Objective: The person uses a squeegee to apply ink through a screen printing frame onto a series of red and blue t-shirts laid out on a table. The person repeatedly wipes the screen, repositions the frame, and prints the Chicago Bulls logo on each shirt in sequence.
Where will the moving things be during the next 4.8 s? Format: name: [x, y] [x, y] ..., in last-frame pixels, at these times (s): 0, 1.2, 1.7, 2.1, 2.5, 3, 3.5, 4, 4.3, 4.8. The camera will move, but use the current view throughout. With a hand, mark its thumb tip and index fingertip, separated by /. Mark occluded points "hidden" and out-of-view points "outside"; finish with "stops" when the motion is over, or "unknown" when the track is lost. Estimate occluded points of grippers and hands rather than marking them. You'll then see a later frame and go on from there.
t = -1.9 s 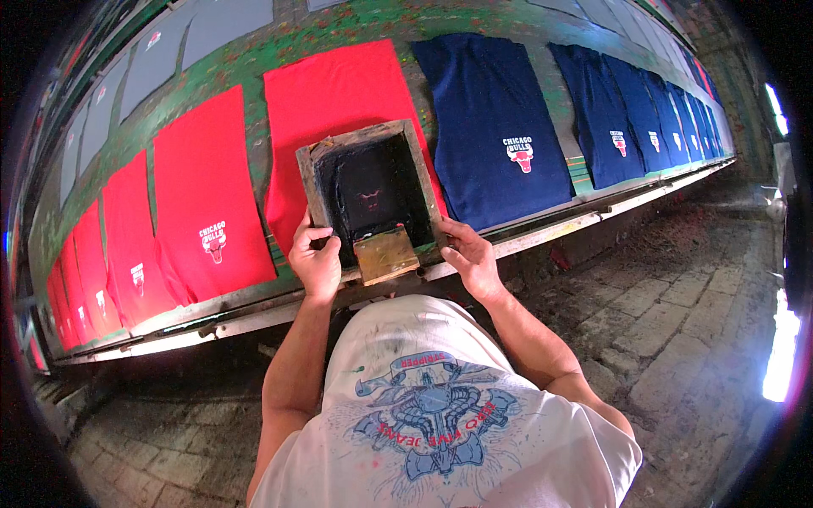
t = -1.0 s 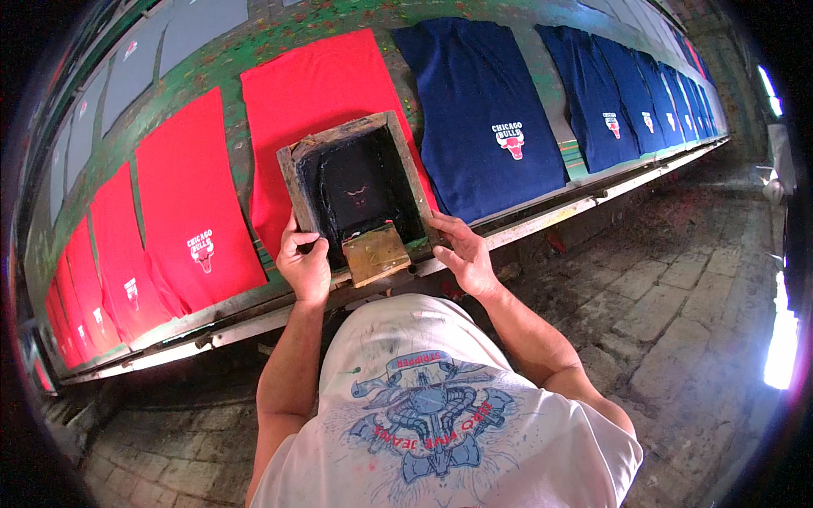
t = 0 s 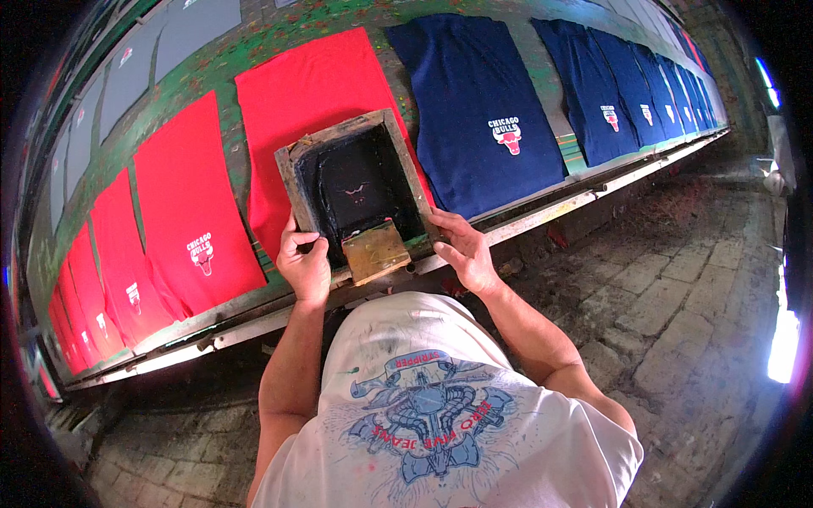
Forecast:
wooden squeegee: [375, 253] [375, 253] [368, 249] [387, 198] [403, 190] [352, 170] [367, 232] [347, 190] [369, 242] [373, 251]
left hand: [324, 238]/[315, 238] [322, 240]/[314, 241] [326, 236]/[320, 237] [328, 228]/[321, 219] [326, 224]/[314, 204] [321, 225]/[302, 200] [310, 228]/[289, 208] [309, 228]/[293, 211] [311, 228]/[295, 205] [318, 235]/[299, 205]
right hand: [436, 247]/[430, 217] [436, 239]/[430, 215] [391, 272]/[370, 252] [410, 219]/[405, 205] [404, 210]/[409, 190] [370, 174]/[350, 164] [391, 229]/[363, 222] [372, 198]/[343, 187] [392, 262]/[361, 241] [412, 227]/[414, 191]

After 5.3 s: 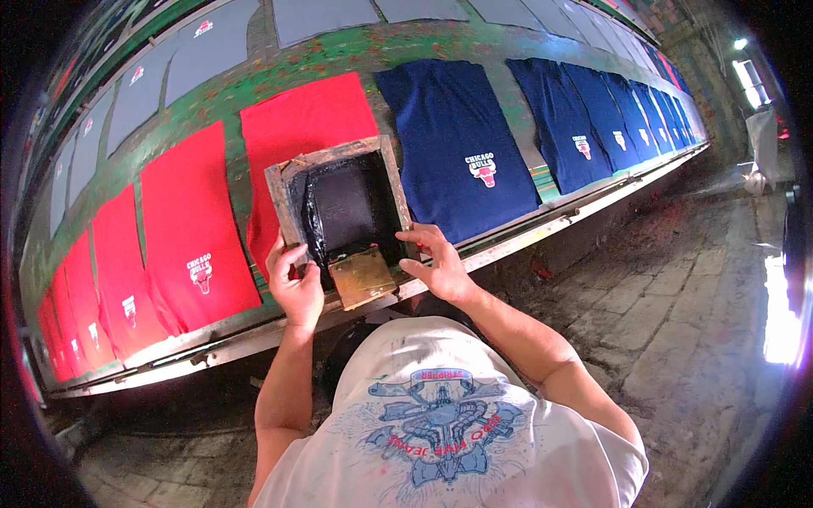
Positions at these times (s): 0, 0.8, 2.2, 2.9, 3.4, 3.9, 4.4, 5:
wooden screen printing frame: [343, 218] [460, 179] [479, 180] [480, 178] [472, 181] stops
wooden squeegee: [362, 277] [481, 231] [505, 222] [505, 222] [501, 219] [498, 210] [491, 205] [476, 172]
left hand: [308, 264]/[301, 247] [423, 221]/[421, 205] [449, 216]/[446, 206] [444, 219]/[441, 212] [446, 218]/[446, 212] stops
right hand: [404, 264]/[400, 233] [515, 224]/[510, 204] [533, 217]/[524, 195] [539, 223]/[538, 206] [520, 233]/[507, 217] [513, 208]/[498, 202] [508, 213]/[490, 198] [492, 183]/[474, 167]

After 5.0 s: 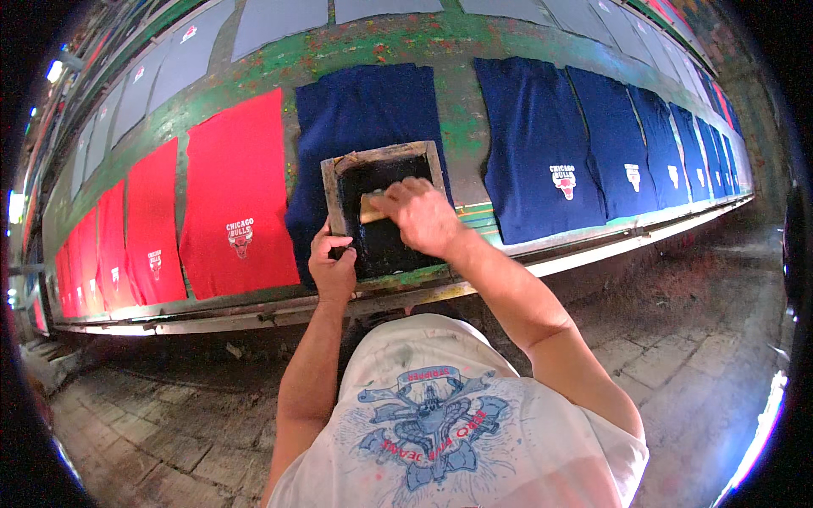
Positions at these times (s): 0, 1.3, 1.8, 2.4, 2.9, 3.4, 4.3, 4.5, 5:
wooden screen printing frame: [386, 213] [386, 184] [399, 195] [484, 183] [555, 186] stops
wooden squeegee: [381, 206] [398, 260] [428, 277] [510, 251] [573, 235] stops
left hand: [351, 250]/[348, 242] [335, 242]/[322, 230] [367, 276]/[346, 262] [452, 242]/[440, 225] [520, 216]/[522, 205] stops
right hand: [400, 220]/[377, 201] [491, 219]/[501, 186] [519, 167]/[524, 139] [604, 203]/[594, 181] [595, 236]/[594, 210] stops

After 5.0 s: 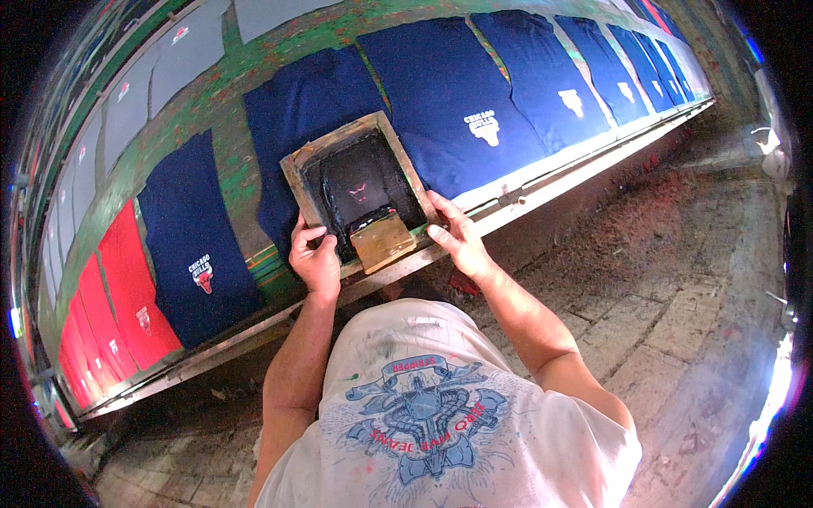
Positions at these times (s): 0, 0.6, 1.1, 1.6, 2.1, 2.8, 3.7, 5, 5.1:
wooden squeegee: [382, 241] [382, 241] [382, 241] [382, 241] [382, 241] [374, 242] [367, 222] [387, 247] [386, 247]
left hand: [332, 237]/[321, 230] [332, 236]/[326, 233] [332, 235]/[326, 233] [332, 238]/[324, 233] [329, 233]/[305, 212] [330, 237]/[324, 221] stops
right hand: [425, 230]/[431, 194] [428, 227]/[432, 194] [429, 228]/[432, 193] [427, 228]/[431, 195] [441, 216]/[439, 195] [398, 255]/[375, 237] [391, 227]/[363, 219] [415, 215]/[420, 180] [416, 222]/[418, 181]

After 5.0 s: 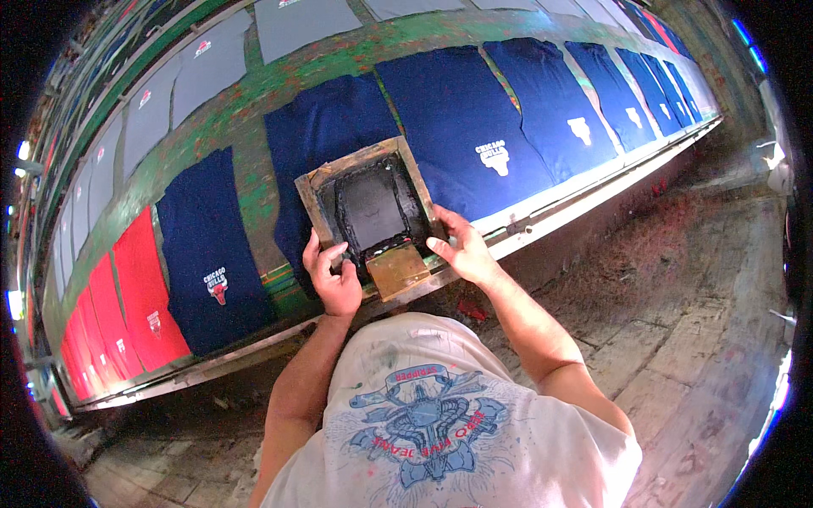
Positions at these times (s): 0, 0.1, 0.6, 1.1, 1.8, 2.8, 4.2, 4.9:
wooden screen printing frame: [370, 216] [369, 214] [262, 275] [260, 307] [281, 283] [344, 308] [483, 162] [486, 169]
wooden squeegee: [398, 271] [397, 271] [301, 344] [305, 367] [323, 355] [390, 349] [509, 211] [509, 212]
left hand: [344, 261]/[343, 245] [343, 263]/[342, 247] [245, 341]/[231, 330] [256, 364]/[242, 354] [267, 349]/[246, 335] [368, 388]/[332, 389] [459, 199]/[454, 185] [457, 203]/[458, 191]
right hand: [426, 242]/[432, 208] [426, 248]/[430, 209] [359, 329]/[331, 298] [353, 360]/[322, 325] [390, 352]/[355, 311] [444, 161]/[437, 129] [541, 185]/[533, 169] [540, 193]/[534, 173]

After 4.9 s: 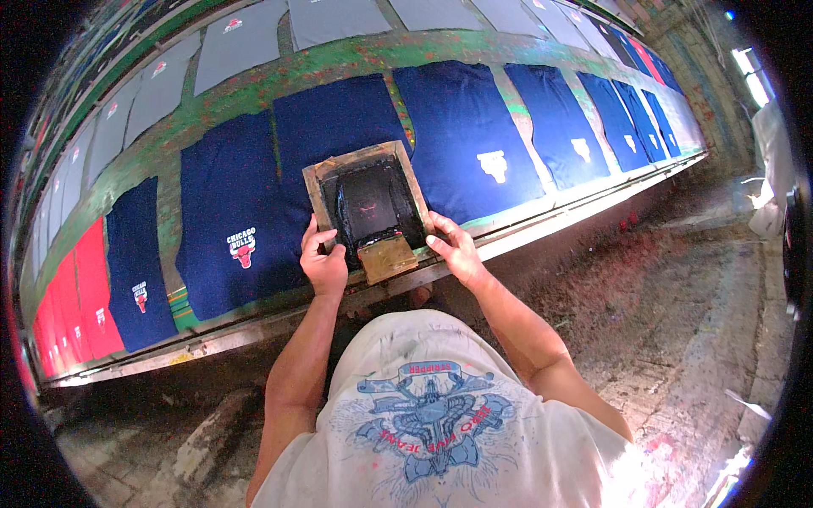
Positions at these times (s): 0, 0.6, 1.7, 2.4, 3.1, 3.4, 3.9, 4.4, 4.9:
wooden squeegee: [387, 258] [384, 253] [384, 253] [381, 231] [378, 242] [361, 187] [386, 254] [395, 256] [392, 258]
left hand: [336, 245]/[334, 233] [337, 240]/[334, 229] [335, 241]/[334, 232] [339, 243]/[338, 235] [334, 253]/[310, 219] [335, 252]/[309, 219] [339, 254]/[312, 221] [341, 252]/[317, 221] [329, 255]/[319, 225]
right hand: [427, 239]/[428, 215] [424, 234]/[424, 209] [426, 229]/[427, 209] [398, 232]/[381, 226] [400, 242]/[374, 241] [384, 189]/[353, 182] [404, 269]/[381, 258] [425, 252]/[410, 232] [426, 246]/[418, 224]

